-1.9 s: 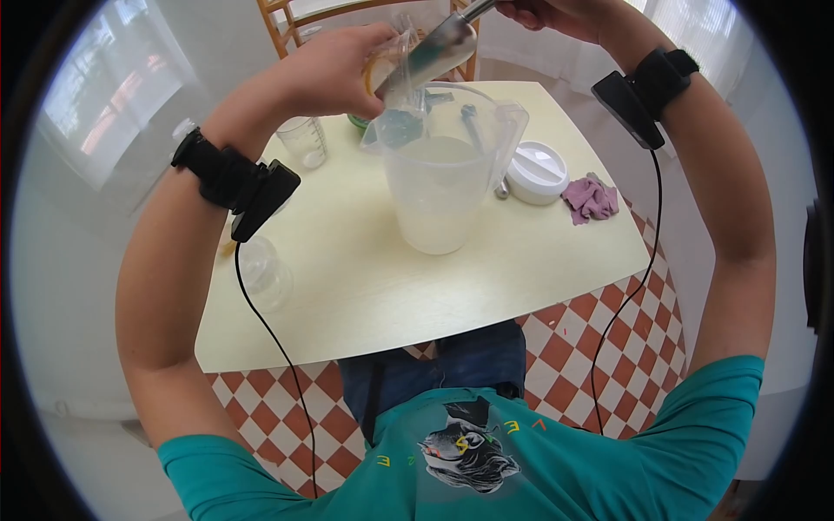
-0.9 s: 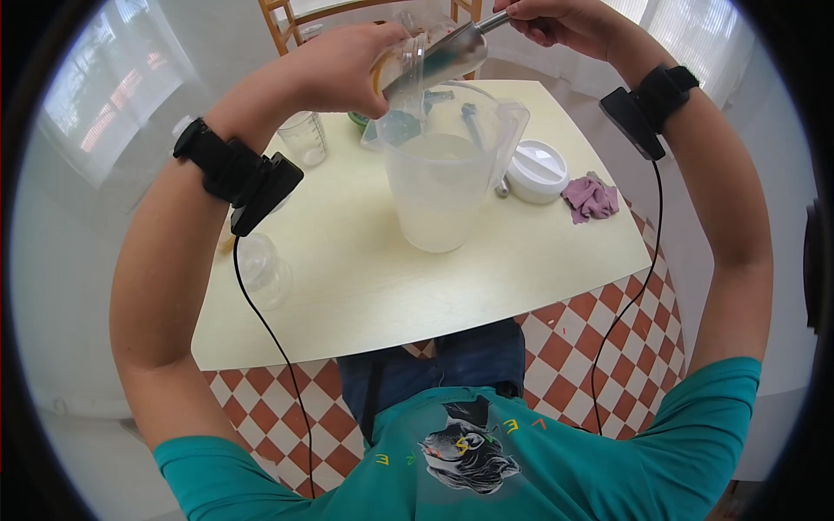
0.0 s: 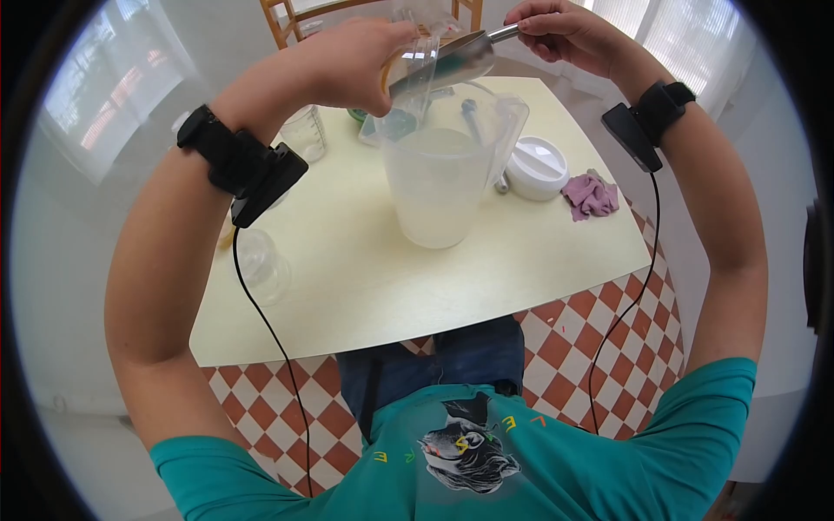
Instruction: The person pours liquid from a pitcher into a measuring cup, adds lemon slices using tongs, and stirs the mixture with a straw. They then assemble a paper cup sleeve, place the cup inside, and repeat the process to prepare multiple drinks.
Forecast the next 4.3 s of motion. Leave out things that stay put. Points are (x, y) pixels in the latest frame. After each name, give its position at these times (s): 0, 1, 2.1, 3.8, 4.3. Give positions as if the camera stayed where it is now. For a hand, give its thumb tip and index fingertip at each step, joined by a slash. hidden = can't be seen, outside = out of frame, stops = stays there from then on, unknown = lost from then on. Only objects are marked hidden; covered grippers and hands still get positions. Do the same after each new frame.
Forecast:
clear plastic cup: (409, 68) (410, 70) (411, 72) (326, 131) (337, 158)
metal scoop: (456, 61) (457, 60) hidden (330, 72) (379, 37)
lemon slice: (388, 74) hidden hidden (321, 141) (335, 169)
left hand: (370, 96)/(409, 42) (373, 97)/(413, 37) (379, 94)/(412, 39) (349, 151)/(324, 107) (355, 180)/(329, 143)

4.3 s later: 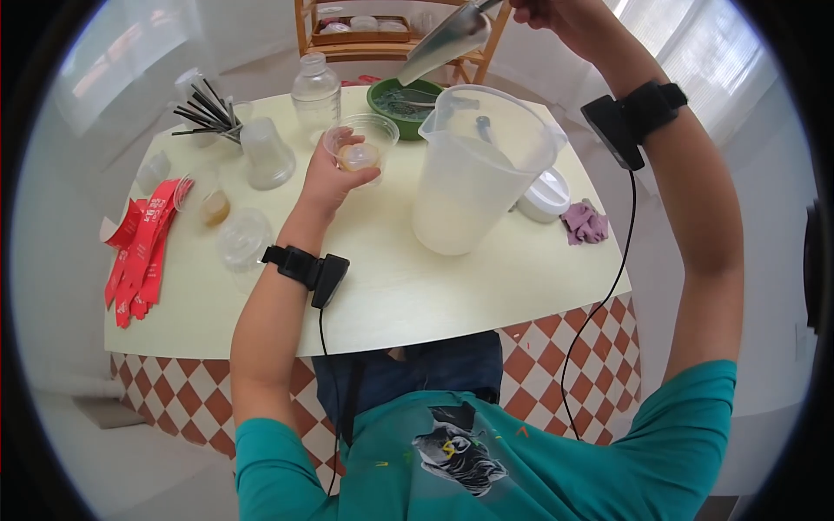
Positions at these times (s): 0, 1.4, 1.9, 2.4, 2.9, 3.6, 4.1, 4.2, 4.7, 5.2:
clear plastic cup: (361, 147) (364, 167) stops
metal scoop: (451, 39) (505, 117) stops
white pitcher lid: (545, 194) (545, 194) (545, 194) (544, 193) (598, 79) (490, 110) (495, 124) (499, 125) (517, 129) (635, 82)
translucent plastic pitcher: (474, 172) (474, 172) (474, 172) (474, 172) (474, 172) (474, 172) (474, 176) (477, 177) (493, 185) (601, 124)
lemon slice: (357, 158) (364, 173) stops
left hand: (379, 173)/(353, 130) (380, 193)/(360, 150) stops
right hand: outside (525, 145)/(526, 142) (526, 147)/(525, 140) (538, 176)/(540, 170) (606, 70)/(597, 64) (499, 101)/(481, 91) (528, 102)/(518, 108) (543, 107)/(526, 117) (585, 150)/(574, 170) (671, 115)/(667, 131)

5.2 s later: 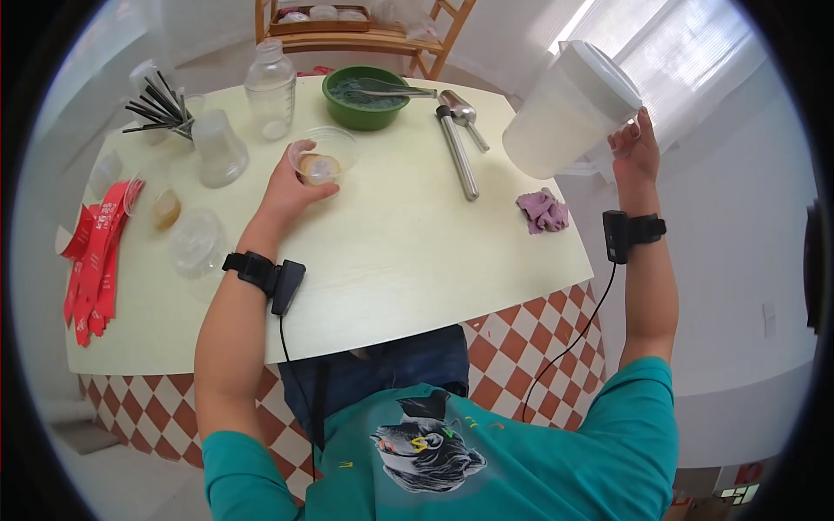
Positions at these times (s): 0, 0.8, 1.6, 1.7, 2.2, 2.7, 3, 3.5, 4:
clear plastic cup: (323, 159) (318, 163) (333, 89) (332, 88) (327, 99) (322, 110) (356, 75) (366, 82) (366, 73)
white pitcher lid: (605, 74) (561, 89) stops
translucent plastic pitcher: (566, 115) (536, 123) stops
metal tongs: (388, 90) (388, 90) (388, 90) (388, 90) (388, 90) (384, 96) (413, 72) (427, 85) (421, 89)
lemon slice: (318, 168) (314, 172) (326, 99) (325, 97) (321, 108) (315, 121) (342, 82) (357, 91) (361, 89)
left hand: (335, 189)/(314, 145) (335, 189)/(315, 145) (357, 110)/(334, 72) (359, 109)/(334, 73) (351, 121)/(326, 82) (343, 132)/(320, 94) (353, 94)/(354, 49) (347, 85)/(371, 64) (358, 65)/(388, 56)
right hand: (639, 107)/(633, 122) (590, 111)/(586, 120) (474, 106)/(477, 96) (463, 108)/(465, 99) (423, 105)/(434, 83) (405, 100)/(413, 93) (437, 83)/(442, 87) (454, 96)/(458, 106) (452, 101)/(455, 106)

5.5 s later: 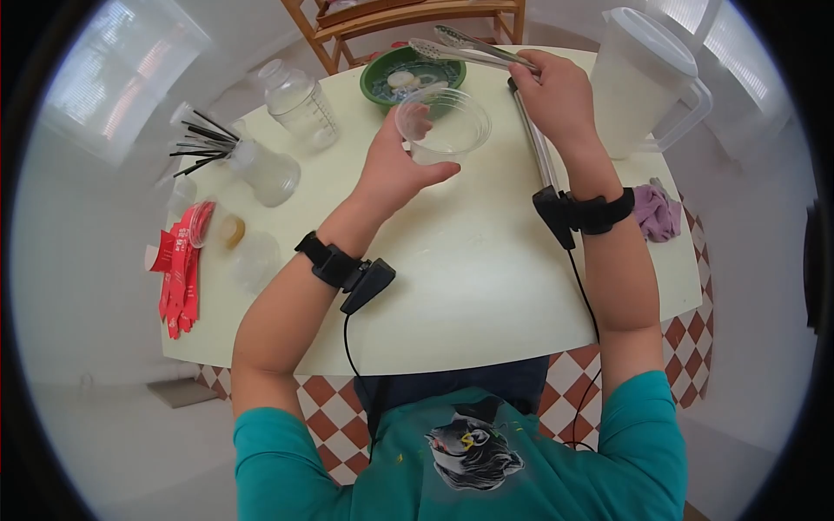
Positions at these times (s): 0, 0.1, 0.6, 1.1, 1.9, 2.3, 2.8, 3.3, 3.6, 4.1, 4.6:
clear plastic cup: (440, 128) (384, 123) (221, 150) (263, 173) (246, 169) stops
metal tongs: (477, 51) (475, 51) (456, 66) (453, 70) (445, 83) (429, 67) (338, 6) (393, 7) (407, 3) (425, 33) (425, 33)
clear plastic cup with amber syrup: (219, 228) (219, 228) (219, 228) (219, 228) (213, 222) (191, 220) (285, 58) (338, 38) (353, 25) (370, 47) (371, 50)
left hand: (451, 167)/(420, 109) (394, 169)/(366, 104) (206, 157)/(222, 123) (240, 161)/(263, 129) (224, 219)/(185, 212) (208, 217)/(162, 196) (318, 63)/outside (369, 40)/outside (376, 38)/outside (373, 64)/(412, 2) (366, 61)/(426, 11)
right hand: (511, 66)/(514, 56) (512, 65)/(514, 55) (502, 75)/(507, 67) (499, 76)/(504, 67) (491, 87)/(497, 78) (489, 75)/(494, 64) outside outside outside (458, 27)/(454, 37) (457, 30)/(454, 43)

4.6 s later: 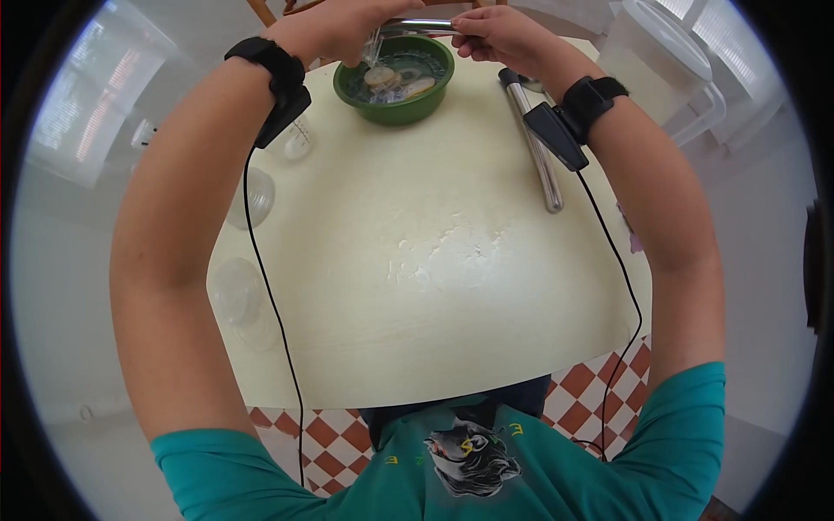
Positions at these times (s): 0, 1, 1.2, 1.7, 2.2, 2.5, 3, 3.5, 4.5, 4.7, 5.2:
metal tongs: (420, 26) (413, 33) (405, 32) (408, 34) (407, 37) (408, 39) (395, 31) (407, 52) (383, 61) (397, 55) (441, 50)
clear plastic cup with amber syrup: (366, 44) (362, 59) (359, 52) (364, 46) (361, 51) (362, 54) (349, 68) (328, 142) (334, 145) stops
lemon slice: (380, 77) (380, 77) (380, 77) (380, 77) (380, 77) (380, 77) hidden hidden (329, 98) (359, 80) hidden
left hand: (354, 57)/(418, 3) (355, 68)/(406, 7) (353, 52)/outside (386, 25)/(433, 14) (388, 26)/(431, 19) (384, 28)/(427, 19) (364, 85)/(326, 23) (356, 156)/(292, 116) (366, 163)/(306, 122) stops
right hand: (449, 24)/(445, 37) (431, 22)/(435, 30) (415, 30)/(426, 42) (418, 43)/(422, 48) (420, 45)/(420, 48) (419, 46)/(417, 45) (443, 38)/(438, 32) (430, 46)/(435, 38) (423, 34)/(420, 30) (435, 39)/(437, 31) (461, 40)/(476, 48)

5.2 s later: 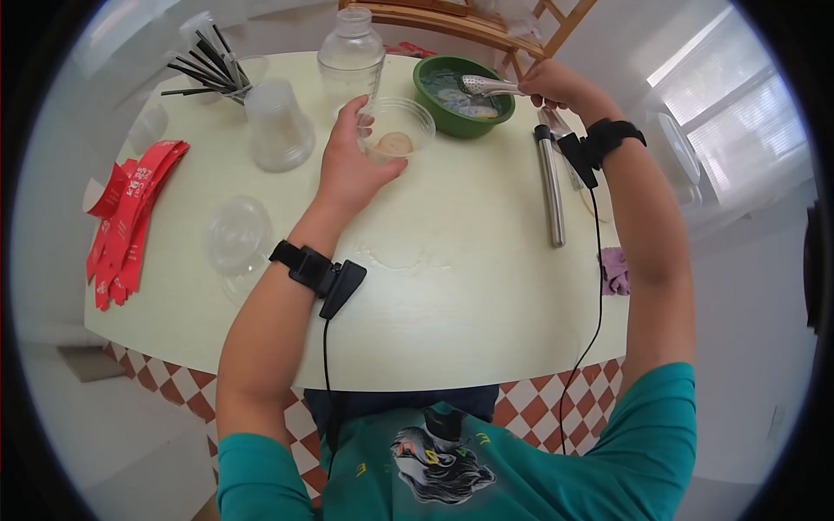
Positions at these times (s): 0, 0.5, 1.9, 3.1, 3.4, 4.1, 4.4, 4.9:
metal tongs: (498, 87) (489, 88) (485, 68) (498, 87) (493, 84) (509, 80) (512, 81) (522, 86)
lemon slice: hidden hidden (462, 85) (403, 127) stops
right hand: (519, 87)/(527, 98) (514, 91)/(519, 103) (517, 65)/(514, 62) (528, 86)/(531, 82) (530, 84)/(530, 80) (541, 83)/(543, 78) (540, 89)/(537, 80) (545, 84)/(547, 79)

